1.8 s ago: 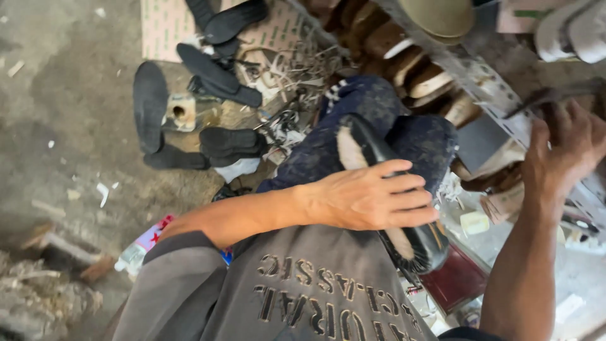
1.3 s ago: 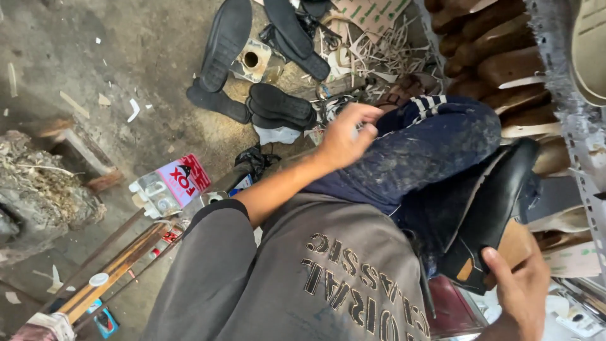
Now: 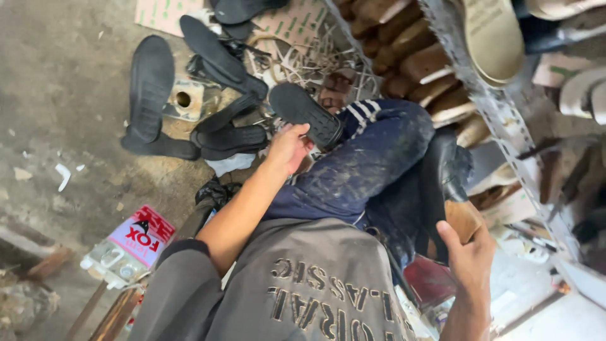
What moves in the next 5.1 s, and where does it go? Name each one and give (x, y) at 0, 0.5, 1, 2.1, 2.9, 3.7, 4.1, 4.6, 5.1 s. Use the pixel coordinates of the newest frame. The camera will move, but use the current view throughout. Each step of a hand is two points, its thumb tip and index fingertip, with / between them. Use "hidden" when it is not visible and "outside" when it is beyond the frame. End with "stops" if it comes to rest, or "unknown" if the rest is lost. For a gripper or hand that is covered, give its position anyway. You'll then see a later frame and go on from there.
black leather shoe on a wooden last: (447, 197) (457, 221) (453, 203) (451, 201) (450, 195) (464, 193) (480, 195) (473, 194) (467, 197)
black rubber sole: (306, 116) (380, 136) (382, 139) (357, 151) stops
flat steel knife: (576, 175) (576, 175) (576, 175) (576, 175) (538, 221) (465, 208) (464, 212) (473, 199) (522, 224)
left hand: (308, 128)/(305, 125) (390, 139)/(395, 111) (395, 125)/(432, 94) (473, 180)/(479, 161) (474, 151)/(475, 166) (475, 148)/(486, 160) (488, 155)/(508, 170) (483, 156)/(500, 171) (480, 156)/(493, 165)
right hand: (440, 220)/(463, 203) (470, 253)/(423, 223) (454, 245)/(444, 208) (559, 207)/(560, 202) (524, 236)/(520, 232) (465, 217)/(456, 225) (469, 217)/(461, 224) (474, 208)/(469, 217) (521, 238)/(514, 234)

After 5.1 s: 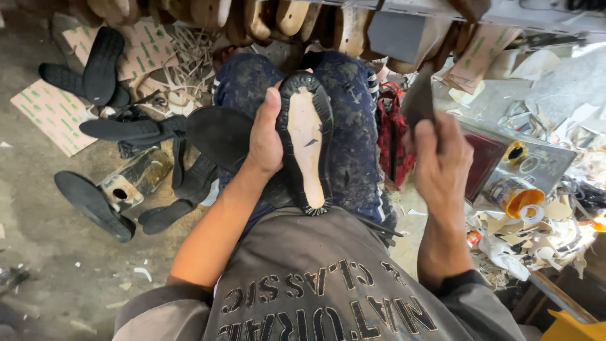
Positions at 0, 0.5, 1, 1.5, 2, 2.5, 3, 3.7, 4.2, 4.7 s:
black leather shoe on a wooden last: (306, 142) (298, 150) (333, 172) (364, 107) (281, 149) (245, 161) (198, 170) (208, 171) (204, 181) (224, 221)
black rubber sole: (235, 144) (235, 144) (235, 144) (230, 166) (224, 165) (177, 143) (185, 164) (216, 151) (220, 169) (248, 210)
flat steel knife: (419, 102) outside outside stops
left hand: (276, 95)/(310, 82) (261, 96)/(307, 92) (213, 150)/(201, 97) (194, 165)/(184, 143) (154, 187)/(163, 105) (91, 157)/(109, 103) (170, 213)/(110, 103) (183, 222)/(126, 115) (176, 214)/(126, 130) (183, 233)/(162, 136)
right hand: (419, 126)/(416, 121) outside (377, 192)/(340, 176) (386, 142)/(352, 129) (298, 197)/(318, 155) (267, 201)/(278, 162) (250, 210)/(267, 166) (261, 212)/(279, 167) (255, 217)/(270, 176) (283, 296)/(279, 183)

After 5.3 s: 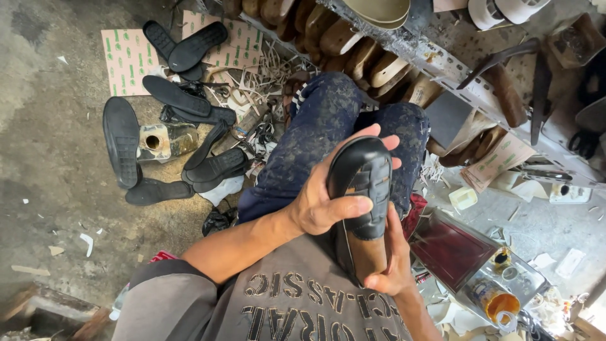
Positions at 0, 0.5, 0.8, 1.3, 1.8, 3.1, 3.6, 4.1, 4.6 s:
black leather shoe on a wooden last: (364, 204) (367, 191) (372, 161) (350, 129) (354, 130) (359, 135) (361, 136) stops
black rubber sole: (339, 216) (340, 191) (348, 150) (351, 124) (355, 125) (360, 130) (362, 132) stops
wooden-handled cobbler's hammer: (499, 78) (499, 78) (499, 78) (499, 78) (499, 78) (499, 78) (499, 78) (509, 95) (451, 157)
left hand: (366, 205)/(375, 130) (377, 213)/(374, 138) (381, 188)/(377, 118) (363, 117)/(420, 117) (376, 116)/(404, 98) (391, 125)/(408, 101) (390, 127)/(412, 102) (380, 127)/(407, 104) (390, 126)/(412, 105)
right hand: (371, 280)/(390, 204) (378, 262)/(388, 183) (388, 231)/(390, 175) (470, 57)/(467, 56) (460, 32)/(462, 29) (413, 133)/(410, 138) (407, 132)/(413, 134) (500, 100)/(509, 93) (437, 176)/(442, 177)

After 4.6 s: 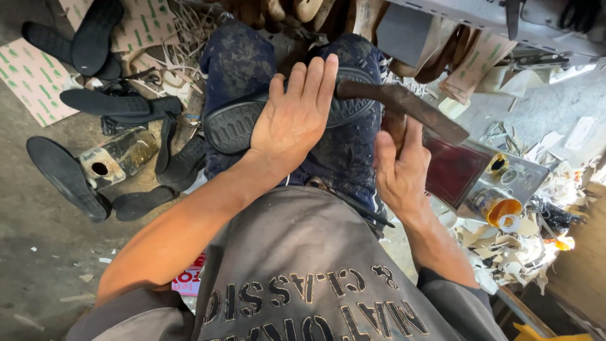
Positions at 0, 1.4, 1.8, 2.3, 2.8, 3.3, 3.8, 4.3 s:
black leather shoe on a wooden last: (289, 116) (292, 113) (294, 111) (251, 79) (337, 113) (281, 95) (286, 70) (275, 95)
black rubber sole: (289, 110) (293, 109) (294, 108) (204, 74) (357, 148) (324, 83) (324, 61) (308, 86)
wooden-handled cobbler's hammer: (398, 106) (396, 119) (387, 116) outside outside stops
left hand: (318, 87)/(332, 55) (317, 82)/(332, 47) (317, 83)/(334, 47) (290, 103)/outside (266, 96)/(324, 89) (257, 113)/(234, 60) (299, 86)/(271, 34) (286, 114)/(259, 60)
right hand: (385, 136)/(394, 131) (375, 138)/(379, 136) (372, 136)/(382, 134) outside (311, 143)/(394, 68) (312, 124)/(311, 6) (333, 25)/outside (306, 32)/(257, 25)

